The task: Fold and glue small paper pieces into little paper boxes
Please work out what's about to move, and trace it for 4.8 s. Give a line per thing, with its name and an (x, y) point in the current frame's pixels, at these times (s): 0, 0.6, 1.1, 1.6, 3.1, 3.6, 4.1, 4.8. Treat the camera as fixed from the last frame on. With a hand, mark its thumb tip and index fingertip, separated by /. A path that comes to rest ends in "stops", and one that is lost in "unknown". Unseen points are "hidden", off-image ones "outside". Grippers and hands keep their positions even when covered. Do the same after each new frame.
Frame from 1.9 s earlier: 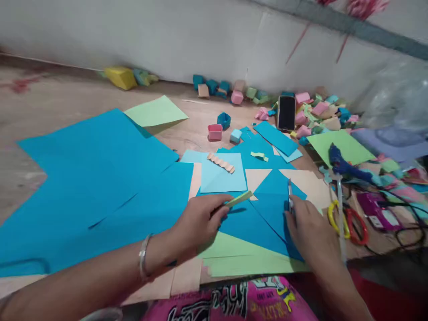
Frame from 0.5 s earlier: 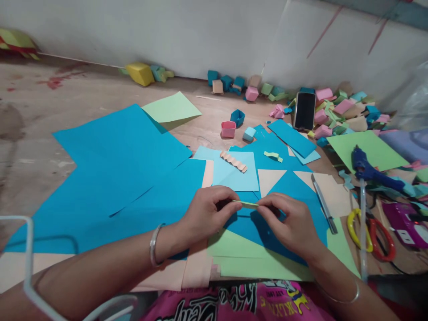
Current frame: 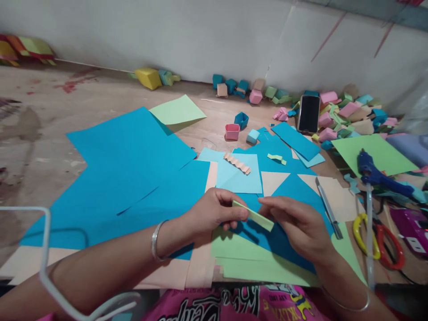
light green paper strip: (253, 216) (249, 222) (246, 216) (243, 213) (249, 213) (249, 213) (247, 213) (247, 208)
left hand: (252, 214)/(247, 218) (254, 221)/(248, 224) (254, 218)/(249, 223) (254, 217)/(249, 223) (251, 205)/(248, 221) (253, 211)/(249, 224) (253, 219)/(245, 224) (252, 208)/(247, 209)
right hand: (275, 213)/(260, 204) (266, 228)/(254, 235) (259, 225)/(250, 228) (254, 221)/(253, 217) (262, 216)/(253, 221) (260, 218)/(264, 219) (252, 220)/(258, 220) (252, 214)/(254, 213)

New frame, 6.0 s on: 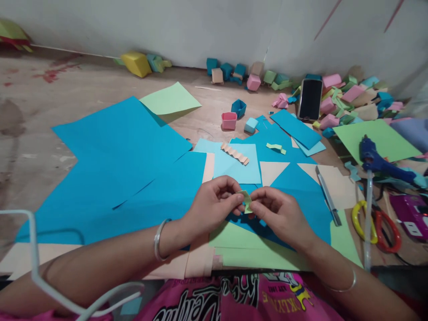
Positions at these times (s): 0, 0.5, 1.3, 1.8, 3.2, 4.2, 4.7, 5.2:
light green paper strip: (246, 202) (251, 203) (252, 204) (254, 205) (279, 182) (274, 185) (269, 179) (269, 181)
left hand: (247, 195)/(241, 195) (249, 207)/(249, 212) (249, 206)/(247, 212) (247, 206)/(253, 205) (268, 180)/(286, 171) (279, 185)/(274, 172) (273, 177)/(264, 162) (273, 183)/(265, 167)
right hand: (250, 204)/(249, 203) (259, 203)/(256, 203) (259, 203)/(259, 208) (261, 203)/(259, 209) (282, 188)/(275, 182) (281, 182)/(284, 185) (270, 188)/(272, 178) (277, 189)/(274, 183)

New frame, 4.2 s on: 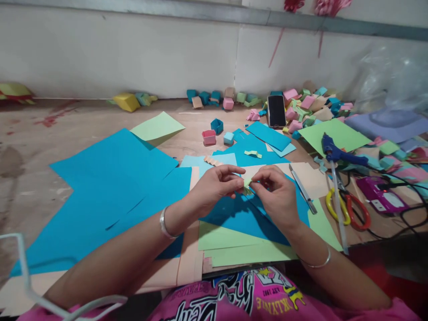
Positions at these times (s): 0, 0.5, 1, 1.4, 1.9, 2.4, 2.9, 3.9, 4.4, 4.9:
left hand: (248, 183)/(246, 174) (242, 178)/(238, 167) (241, 182)/(238, 171) (243, 183)/(241, 176) (245, 183)/(243, 176) (242, 178)/(241, 177) (246, 183)/(241, 179) (244, 188)/(237, 189) (232, 191)/(234, 194) (232, 191)/(234, 191)
right hand: (252, 182)/(255, 183) (244, 188)/(245, 179) (248, 187)/(243, 182) (249, 186)/(245, 182) (249, 186)/(247, 179) (250, 185)/(247, 182) (255, 182)/(251, 180) (248, 187)/(245, 190) (249, 186)/(254, 183) (256, 189)/(261, 188)

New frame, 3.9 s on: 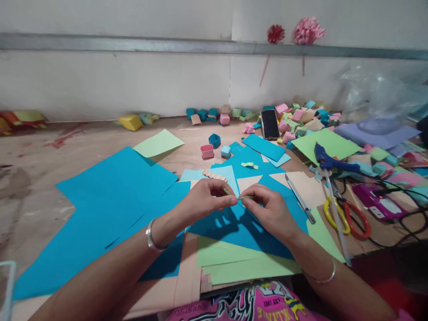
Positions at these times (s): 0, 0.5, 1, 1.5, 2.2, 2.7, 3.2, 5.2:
light green paper strip: (239, 198) (239, 200) (241, 200) (230, 204) (229, 203) (228, 201) (231, 199) (224, 195)
blue hot glue gun: (326, 159) (326, 159) (326, 159) (326, 159) (324, 157) hidden hidden (299, 185)
left hand: (240, 200)/(234, 201) (230, 204)/(231, 207) (230, 204)/(232, 203) (222, 207)/(232, 210) (221, 203)/(226, 208) (221, 203)/(225, 206) (223, 202)/(226, 205) (216, 197)/(220, 200)
right hand: (245, 199)/(242, 202) (245, 198)/(250, 194) (253, 201)/(257, 200) (236, 239)/(227, 235) (344, 167)/(336, 151) unknown

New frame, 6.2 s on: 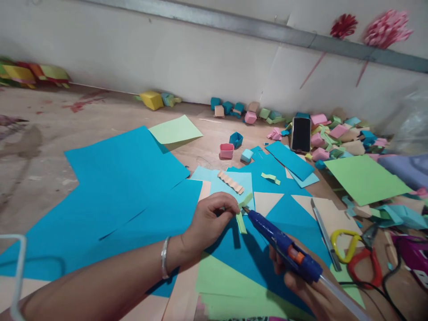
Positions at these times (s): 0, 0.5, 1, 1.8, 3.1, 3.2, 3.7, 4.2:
light green paper strip: (241, 212) (243, 213) (243, 213) (244, 214) (268, 247) (268, 248) (266, 252) (270, 252)
blue hot glue gun: (286, 247) (283, 246) (282, 247) (285, 246) (308, 225) (309, 226) (311, 228) (303, 225)
left hand: (231, 211)/(238, 217) (232, 212)/(239, 218) (233, 212)/(240, 219) (233, 213)/(241, 220) (261, 254)/(263, 243) (270, 260)/(266, 250) (265, 260)/(269, 255) (264, 253)/(269, 252)
right hand: (279, 265)/(275, 261) (280, 266)/(271, 258) (278, 268)/(271, 257) (283, 268)/(275, 257) (276, 247)/(279, 237) (276, 247)/(280, 240) (277, 245)/(284, 235) (277, 253)/(280, 235)

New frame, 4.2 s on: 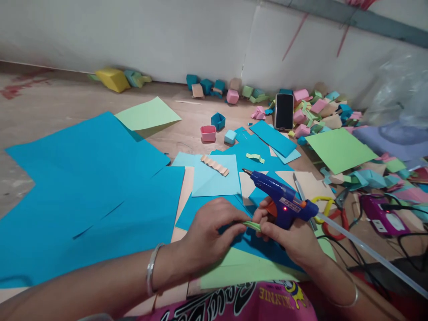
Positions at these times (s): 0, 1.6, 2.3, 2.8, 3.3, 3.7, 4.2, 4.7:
light green paper strip: (252, 226) (231, 195) (233, 199) (234, 197) (237, 197) (236, 198) (239, 204) (240, 206)
blue hot glue gun: (282, 197) (296, 225) (289, 225) (367, 206) outside (350, 157) (340, 155) (340, 155)
left hand: (247, 227)/(252, 226) (222, 199)/(231, 207) (224, 204)/(235, 212) (224, 202)/(233, 210) (229, 202)/(236, 209) (228, 204)/(236, 210) (229, 210)/(240, 216) (234, 210)/(244, 191)
right hand: (258, 225)/(262, 209) (273, 240)/(295, 238) (268, 236)/(288, 236) unknown

